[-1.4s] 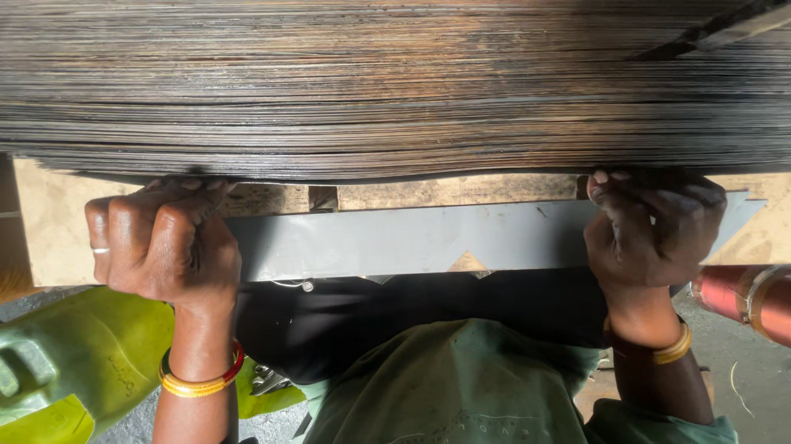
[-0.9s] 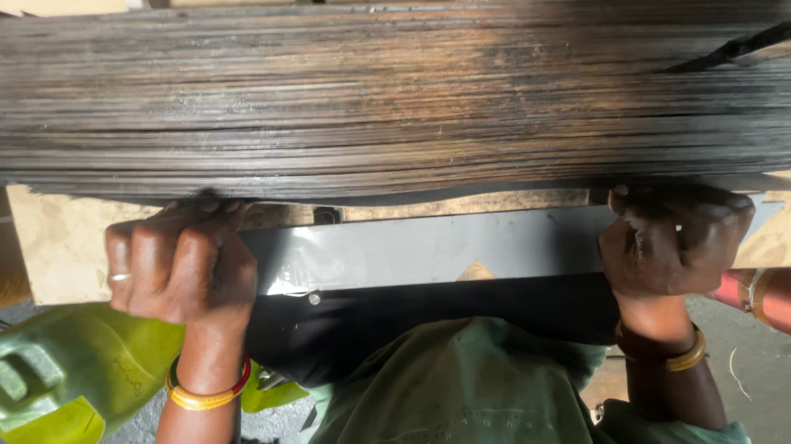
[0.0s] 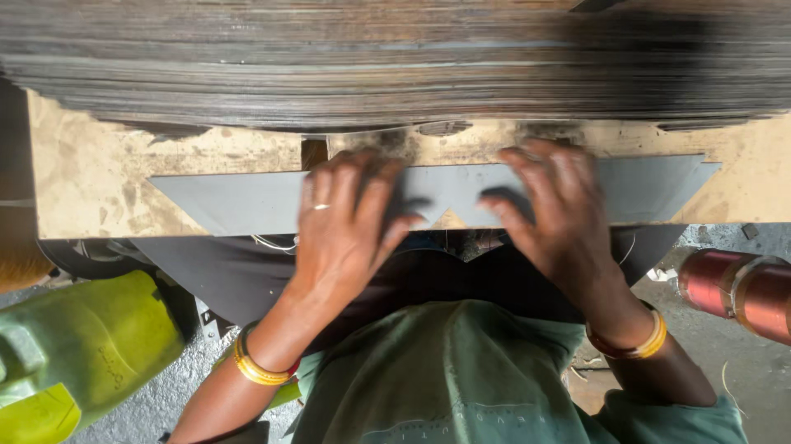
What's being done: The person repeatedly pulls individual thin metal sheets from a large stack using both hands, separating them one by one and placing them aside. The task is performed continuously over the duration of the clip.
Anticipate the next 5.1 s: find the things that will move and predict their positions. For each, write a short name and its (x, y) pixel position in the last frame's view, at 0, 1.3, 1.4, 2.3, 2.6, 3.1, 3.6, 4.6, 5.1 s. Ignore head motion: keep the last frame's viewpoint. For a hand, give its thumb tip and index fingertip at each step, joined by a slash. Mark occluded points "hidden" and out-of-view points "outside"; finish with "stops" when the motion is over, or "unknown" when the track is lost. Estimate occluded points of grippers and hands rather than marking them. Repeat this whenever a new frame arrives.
small pile of grey notched metal sheets: (447, 194) (445, 200) (442, 202) (456, 201) (417, 227) stops
thin grey metal sheet: hidden (445, 196) (443, 198) (474, 212) (458, 201) (469, 153) (484, 148) (481, 164) (483, 168)
left hand: (410, 214)/(392, 157) (437, 236)/(408, 171) (434, 231)/(406, 172) (377, 233)/(386, 216) (332, 240)/(338, 217) (344, 199)/(350, 158) (368, 182)/(385, 143) (358, 217)/(355, 183) (371, 220)/(369, 179)
right hand: (491, 207)/(512, 163) (469, 228)/(488, 164) (467, 228)/(480, 171) (587, 238)/(581, 202) (776, 137)/(775, 117) outside/(779, 115) outside (720, 145)/(756, 133) (704, 146)/(739, 132)

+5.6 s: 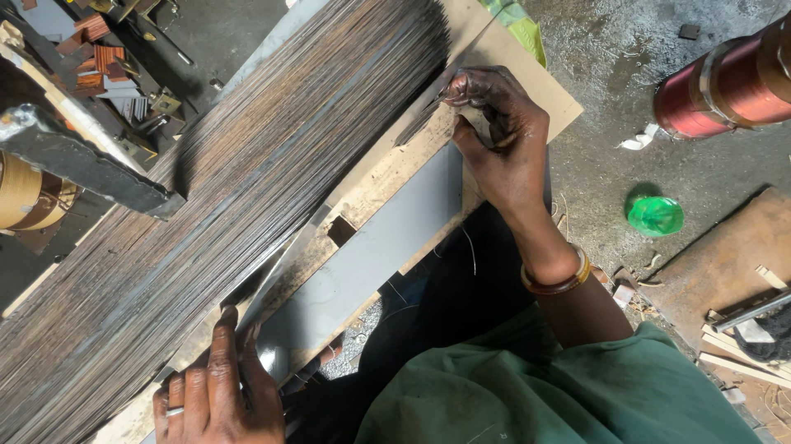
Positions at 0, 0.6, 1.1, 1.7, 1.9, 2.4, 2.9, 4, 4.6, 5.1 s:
small pile of grey notched metal sheets: (284, 335) (284, 335) (284, 335) (284, 335) (284, 335) (284, 335) (284, 335) (289, 336) (293, 334) (301, 331)
thin grey metal sheet: (279, 274) (228, 307) (309, 280) (258, 295) (238, 309) (244, 301) (253, 302) hidden hidden hidden
left hand: (249, 352)/(225, 321) (213, 338)/(192, 336) (212, 358)/(193, 361) (178, 388)/(152, 388) (117, 421)/(95, 431) (111, 424)/(107, 430) (120, 420)/(123, 436) (312, 365)/(246, 336) (312, 367)/(246, 339) (316, 367)/(245, 331)
right hand: (460, 127)/(451, 92) (460, 91)/(451, 72) (591, 93)/(595, 86) (539, 111)/(527, 103) (510, 129)/(488, 125) (493, 131)/(487, 147) (470, 144)/(465, 165) (324, 338)/(290, 301) (334, 333)/(295, 291) (344, 328)/(303, 276)

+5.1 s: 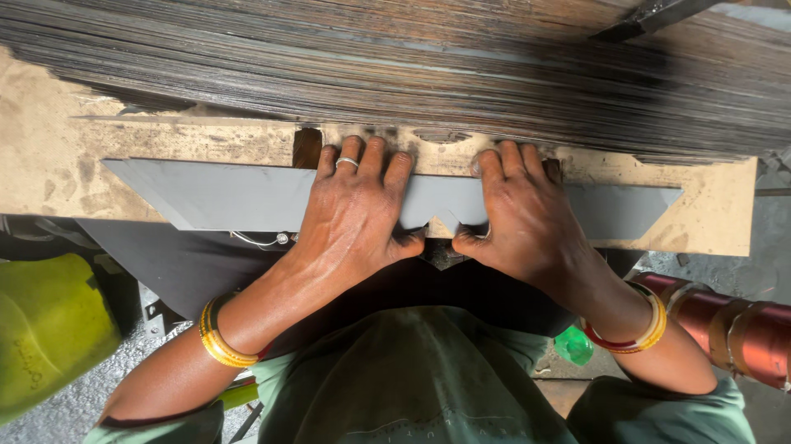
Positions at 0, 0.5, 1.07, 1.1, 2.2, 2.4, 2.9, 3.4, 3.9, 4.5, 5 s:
small pile of grey notched metal sheets: (436, 202) (440, 200) (437, 197) (436, 197) (438, 195) (438, 197) (437, 197) (438, 198) (437, 196) (437, 197) (457, 204)
left hand: (416, 241)/(403, 158) (421, 238)/(408, 158) (424, 232)/(399, 159) (424, 232)/(399, 160) (421, 239)/(393, 156) (425, 239)/(396, 161) (418, 240)/(397, 165) (419, 239)/(394, 165) (421, 231)/(394, 159) (423, 237)/(396, 163) (435, 249)/(410, 171)
right hand: (463, 233)/(486, 164) (463, 235)/(481, 173) (455, 232)/(466, 168) (456, 231)/(466, 168) (459, 227)/(467, 170) (456, 226)/(467, 171) (453, 226)/(467, 172) (450, 230)/(464, 170) (453, 231)/(465, 172) (451, 222)/(464, 168) (466, 232)/(484, 176)

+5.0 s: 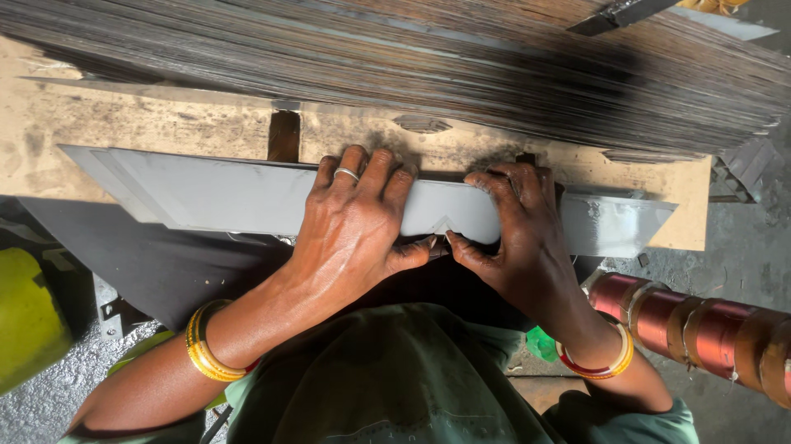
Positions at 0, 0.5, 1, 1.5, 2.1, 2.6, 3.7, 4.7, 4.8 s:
small pile of grey notched metal sheets: (445, 207) (442, 208) (441, 211) (421, 229) (444, 217) stops
thin grey metal sheet: (445, 207) (443, 208) (441, 210) (419, 220) (409, 236) (402, 156) (435, 135) (472, 124) (473, 119)
left hand: (423, 252)/(400, 172) (429, 247)/(402, 171) (426, 245)/(400, 175) (400, 250)/(409, 236) (2, 201)/outside outside (37, 100)/outside (414, 131)/(436, 121) (417, 133)/(436, 117)
right hand: (454, 235)/(474, 180) (452, 237)/(471, 183) (445, 250)/(471, 179) (457, 242)/(478, 219) (470, 245)/(481, 228) (489, 195)/(503, 196) (488, 140)/(511, 150) (507, 127)/(513, 136) (511, 130)/(519, 137)

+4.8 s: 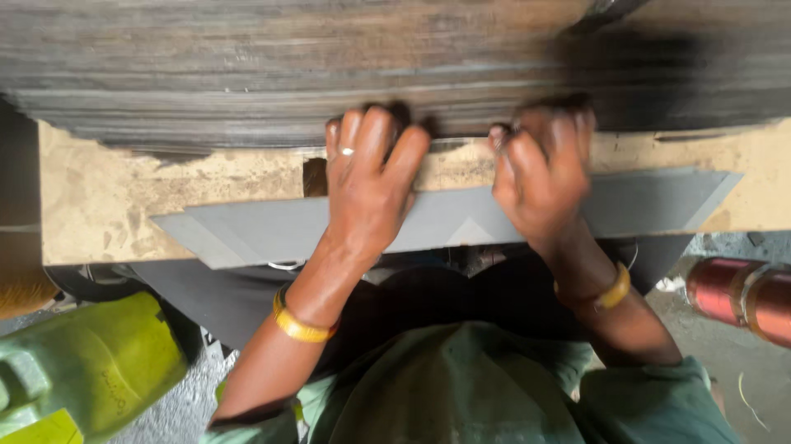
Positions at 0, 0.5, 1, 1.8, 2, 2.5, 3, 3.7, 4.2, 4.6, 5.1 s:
thin grey metal sheet: (457, 139) (425, 146) (403, 150) (404, 158) (395, 155) (382, 172) (394, 173) (418, 249) (417, 188) (427, 191) (405, 178)
left hand: (407, 162)/(416, 147) (305, 163)/(307, 156) (187, 186)/(182, 186) (205, 178)/(204, 185) (217, 185)/(201, 168) (221, 204)/(210, 184) (200, 198)/(192, 174) (121, 292)/(101, 285) (24, 224)/outside (36, 203)/outside (100, 196)/(70, 184)
right hand: (504, 140)/(510, 147) (515, 158)/(500, 145) (521, 153)/(522, 163) (527, 164)/(532, 174) (525, 168)/(527, 172) (520, 172)/(535, 177) (538, 157)/(528, 159) (553, 220)/(545, 208) (586, 206)/(582, 189) (573, 204)/(562, 188) (587, 191)/(570, 173)

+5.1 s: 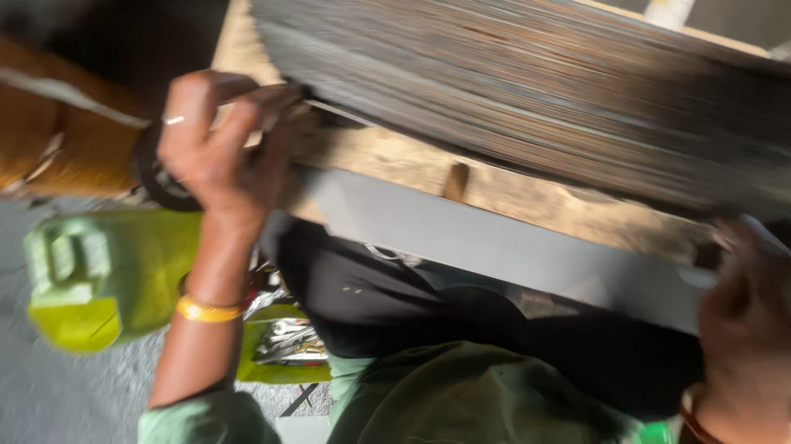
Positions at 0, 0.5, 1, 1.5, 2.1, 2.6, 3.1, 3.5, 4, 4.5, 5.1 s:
small pile of grey notched metal sheets: (599, 274) (599, 274) (599, 274) (599, 274) (599, 274) (599, 274) (599, 274) (599, 274) (578, 239) stops
thin grey metal sheet: (569, 187) (605, 173) (618, 172) (622, 171) (621, 182) (591, 168) (583, 175) (595, 174) hidden hidden hidden
left hand: (283, 112)/(276, 93) (345, 106)/(315, 69) (561, 167)/(576, 162) (590, 169)/(589, 171) (572, 184)/(589, 175) (375, 115)/(377, 119) (378, 128)/(382, 141) (388, 124)/(398, 133) (564, 266)/(574, 187) (560, 260)/(557, 192) (560, 265)/(555, 196)
right hand: (733, 260)/(721, 237) (668, 203)/(687, 196) (697, 197)/(689, 204) (705, 195)/(700, 203) (688, 195)/(690, 196) (690, 198)/(690, 203) (717, 208)/(704, 217) (713, 217)/(702, 226) (600, 268)/(628, 214) (589, 259)/(616, 213) (601, 260)/(626, 214)

